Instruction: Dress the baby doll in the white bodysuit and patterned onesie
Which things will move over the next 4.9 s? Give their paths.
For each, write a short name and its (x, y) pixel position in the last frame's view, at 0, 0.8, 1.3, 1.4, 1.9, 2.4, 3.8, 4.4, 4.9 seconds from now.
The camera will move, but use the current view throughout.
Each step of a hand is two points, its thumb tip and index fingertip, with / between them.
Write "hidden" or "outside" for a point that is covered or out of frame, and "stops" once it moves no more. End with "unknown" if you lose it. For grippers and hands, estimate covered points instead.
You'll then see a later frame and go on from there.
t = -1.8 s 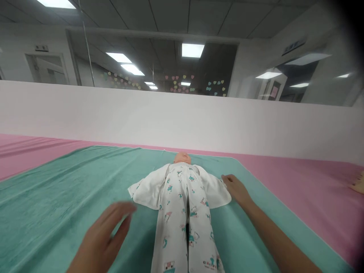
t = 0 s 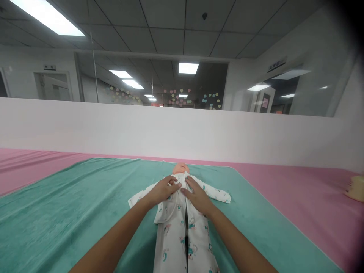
left hand: (180, 183)/(178, 182) (182, 182)/(182, 179) (177, 208)/(172, 205) (179, 202)/(174, 200) (184, 216)/(187, 225) (177, 174)/(179, 174) (184, 172)/(184, 175) (182, 174)/(183, 174) (184, 173)/(182, 177)
right hand: (184, 188)/(185, 179) (190, 187)/(187, 189) (196, 204)/(204, 201) (197, 205)/(206, 203) (196, 215)/(197, 221) (191, 177)/(190, 182) (187, 171)/(187, 175) (187, 172)/(186, 177) (186, 174)/(184, 175)

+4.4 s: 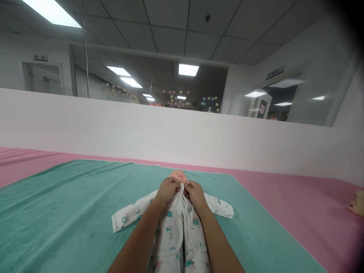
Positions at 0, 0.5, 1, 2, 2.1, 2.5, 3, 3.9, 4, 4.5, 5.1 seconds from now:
right hand: (185, 183)/(183, 189) (183, 187)/(181, 187) (182, 190)/(181, 184) (182, 189)/(182, 187) stops

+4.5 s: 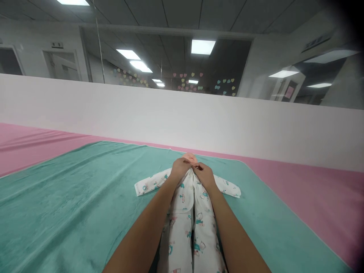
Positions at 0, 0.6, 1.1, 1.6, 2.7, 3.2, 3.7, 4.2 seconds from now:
left hand: (191, 165)/(191, 164) (189, 165)/(191, 164) (189, 170)/(194, 168) (184, 184)/(191, 178) (188, 181)/(191, 179) (188, 182)/(192, 177) (187, 182)/(189, 180) (188, 181)/(190, 182)
right hand: (194, 167)/(192, 168) (196, 166)/(192, 165) (196, 174)/(195, 172) (193, 188)/(193, 179) (197, 183)/(193, 180) (199, 182)/(195, 179) (197, 185)/(192, 179) (196, 186)/(191, 178)

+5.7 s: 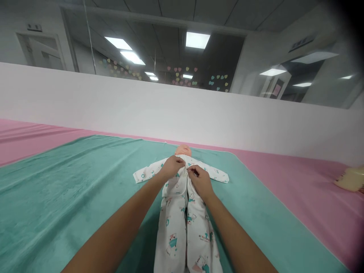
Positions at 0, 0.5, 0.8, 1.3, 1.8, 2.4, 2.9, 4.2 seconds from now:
left hand: (185, 164)/(183, 169) (188, 165)/(185, 167) (187, 166)/(186, 167) (188, 165)/(187, 166) (187, 166)/(186, 165) (185, 166)/(185, 169) (184, 166)/(185, 161) (186, 164)/(181, 161)
right hand: (190, 171)/(188, 171) (192, 170)/(189, 170) (192, 170)/(189, 171) (192, 169)/(189, 172) (193, 169)/(189, 173) (192, 170)/(187, 173) (192, 171)/(187, 173) (191, 170)/(187, 162)

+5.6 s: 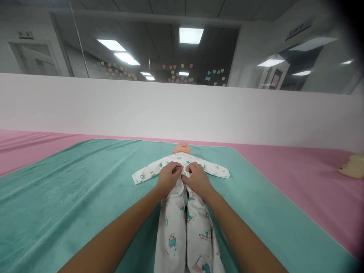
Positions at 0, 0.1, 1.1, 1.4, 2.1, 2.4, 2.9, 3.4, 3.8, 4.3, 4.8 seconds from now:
left hand: (181, 168)/(182, 169) (181, 171)/(182, 174) (186, 172)/(183, 175) (185, 172)/(183, 176) (185, 174)/(183, 178) (184, 174)/(184, 179) (183, 174)/(184, 179) stops
right hand: (185, 175)/(189, 174) (185, 175)/(191, 177) (191, 169)/(192, 173) (188, 169)/(189, 176) (189, 168)/(189, 173) (189, 171)/(188, 172) (189, 180)/(188, 173) (191, 182)/(187, 173) (191, 176)/(188, 170) (191, 175)/(188, 170) (189, 173)/(188, 176)

